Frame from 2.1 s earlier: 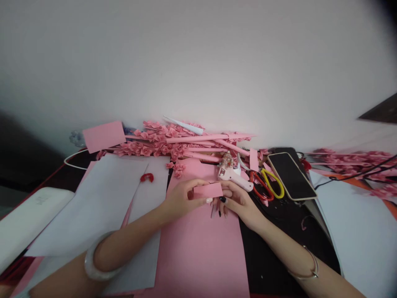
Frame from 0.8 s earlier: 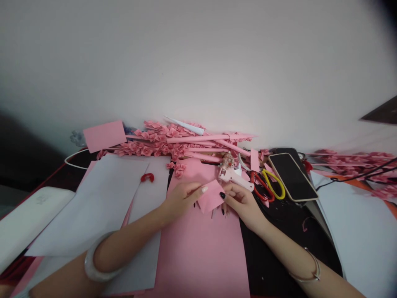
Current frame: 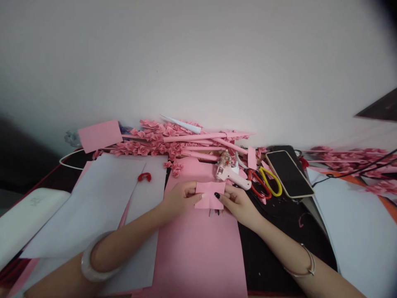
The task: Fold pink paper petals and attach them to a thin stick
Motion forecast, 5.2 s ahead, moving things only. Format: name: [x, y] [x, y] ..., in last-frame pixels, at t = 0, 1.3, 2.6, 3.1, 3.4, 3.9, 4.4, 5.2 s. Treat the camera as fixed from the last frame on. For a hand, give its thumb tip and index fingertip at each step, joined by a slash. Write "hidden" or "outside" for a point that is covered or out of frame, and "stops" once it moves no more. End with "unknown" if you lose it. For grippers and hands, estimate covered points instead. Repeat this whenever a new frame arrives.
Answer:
small pink paper square: [210, 195] [209, 197] [209, 196] [209, 196] [210, 201] [213, 214] [213, 208] [208, 205]
left hand: [205, 196]/[211, 193] [205, 197]/[209, 189] [202, 195]/[209, 190] [202, 198]/[208, 191] [203, 201]/[207, 195] [208, 213]/[212, 201] [209, 208]/[210, 193] [206, 200]/[208, 203]
right hand: [215, 196]/[212, 199] [214, 198]/[208, 187] [214, 199]/[207, 188] [214, 199]/[208, 190] [212, 201]/[210, 197] [212, 205]/[225, 214] [216, 197]/[231, 211] [213, 200]/[218, 208]

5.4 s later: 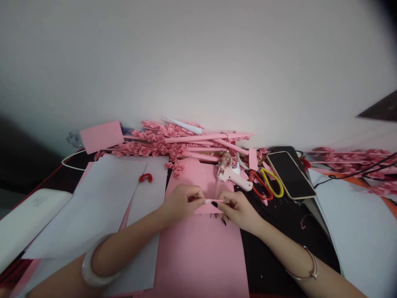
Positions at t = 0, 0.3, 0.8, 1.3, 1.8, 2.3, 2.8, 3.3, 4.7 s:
small pink paper square: [208, 207] [209, 206] [213, 198] [214, 196] [215, 194] [211, 190] [214, 193] [215, 194] [215, 189]
left hand: [205, 200]/[199, 206] [206, 199]/[188, 200] [203, 190]/[194, 192] [211, 205]/[213, 189] [207, 194]/[210, 190] [205, 187]/[208, 192] [207, 192]/[202, 201] [205, 194]/[210, 190] [201, 186]/[209, 184]
right hand: [215, 203]/[220, 211] [215, 201]/[223, 210] [219, 195]/[224, 205] [222, 197]/[222, 199] [218, 197]/[218, 197] [220, 194]/[220, 202] [224, 189]/[222, 194] [230, 192]/[223, 189] [233, 193]/[221, 186]

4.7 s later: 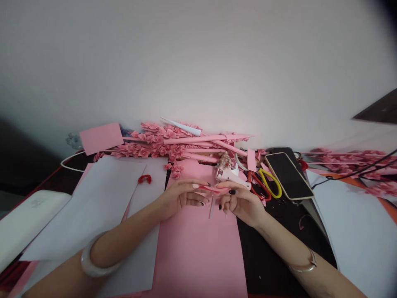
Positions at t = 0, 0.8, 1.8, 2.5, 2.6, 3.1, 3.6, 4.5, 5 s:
small pink paper square: [213, 190] [209, 187] [218, 202] [214, 206] [214, 206] [214, 203] [212, 205] [210, 194] [209, 195]
left hand: [199, 187]/[208, 185] [198, 184]/[198, 197] [212, 197]/[207, 215] [210, 201]/[208, 222] [208, 204]/[206, 223] [209, 204]/[209, 223] [208, 207]/[208, 223] [203, 192]/[204, 210] [207, 194]/[206, 197]
right hand: [231, 194]/[219, 186] [219, 195]/[212, 206] [221, 198]/[221, 212] [220, 205]/[219, 220] [219, 206]/[218, 220] [218, 208]/[214, 220] [215, 211]/[211, 219] [218, 199]/[219, 213] [215, 199]/[221, 212]

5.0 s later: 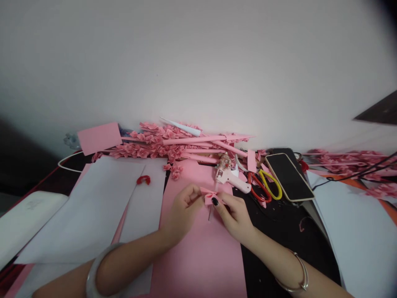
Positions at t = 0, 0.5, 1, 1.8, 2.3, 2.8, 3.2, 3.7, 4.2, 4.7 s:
small pink paper square: [209, 197] [211, 195] [209, 193] [213, 202] [209, 202] [209, 200] [209, 202] [211, 207] [208, 208] [207, 208]
left hand: [206, 196]/[206, 198] [213, 200]/[216, 196] [209, 194]/[208, 199] [212, 204]/[212, 212] [208, 197]/[208, 209] [207, 197]/[203, 208] [208, 196]/[203, 210] [210, 205]/[205, 218] [207, 211]/[208, 222] [209, 211]/[209, 224]
right hand: [215, 201]/[220, 214] [216, 198]/[225, 211] [211, 203]/[215, 215] [219, 194]/[221, 202] [216, 197]/[217, 203] [214, 197]/[217, 201] [214, 200]/[220, 208] [214, 205]/[220, 216] [213, 205]/[216, 209] [213, 205]/[217, 211]

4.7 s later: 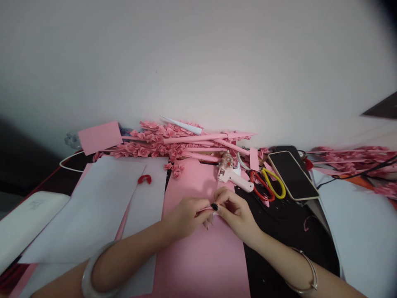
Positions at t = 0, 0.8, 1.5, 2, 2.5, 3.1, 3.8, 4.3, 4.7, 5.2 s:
small pink paper square: [209, 208] [217, 209] [212, 197] [211, 200] [208, 205] [211, 203] [210, 198] [210, 202] [212, 205] [212, 207]
left hand: [211, 210]/[211, 223] [212, 203]/[211, 218] [209, 196]/[212, 204] [211, 198]/[211, 205] [210, 198]/[207, 208] [213, 203]/[210, 206] [210, 194]/[213, 190] [213, 203]/[217, 200] [213, 208]/[219, 196] [212, 210]/[215, 191]
right hand: [215, 205]/[219, 211] [223, 195]/[223, 205] [216, 199]/[217, 202] [215, 200]/[217, 206] [215, 200]/[217, 211] [217, 199]/[222, 213] [216, 200]/[216, 195] [214, 207]/[215, 207] [216, 199]/[218, 204] [217, 199]/[220, 205]

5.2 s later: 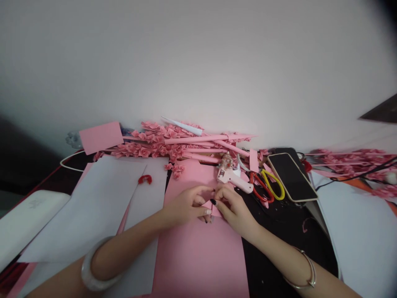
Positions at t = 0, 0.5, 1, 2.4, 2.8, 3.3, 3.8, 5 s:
small pink paper square: [212, 208] [212, 209] [213, 207] [215, 213] [215, 211] [213, 210] [212, 206] [212, 194]
left hand: [212, 211]/[215, 191] [212, 211]/[218, 194] [213, 209]/[216, 195] [214, 215]/[217, 199] [215, 213]/[216, 192] [215, 213]/[216, 192] [214, 210]/[216, 188] [212, 201]/[212, 195]
right hand: [217, 200]/[220, 206] [215, 201]/[220, 206] [216, 199]/[221, 204] [214, 200]/[225, 210] [214, 199]/[221, 212] [213, 202]/[219, 218] [216, 198]/[225, 213] [216, 197]/[218, 203]

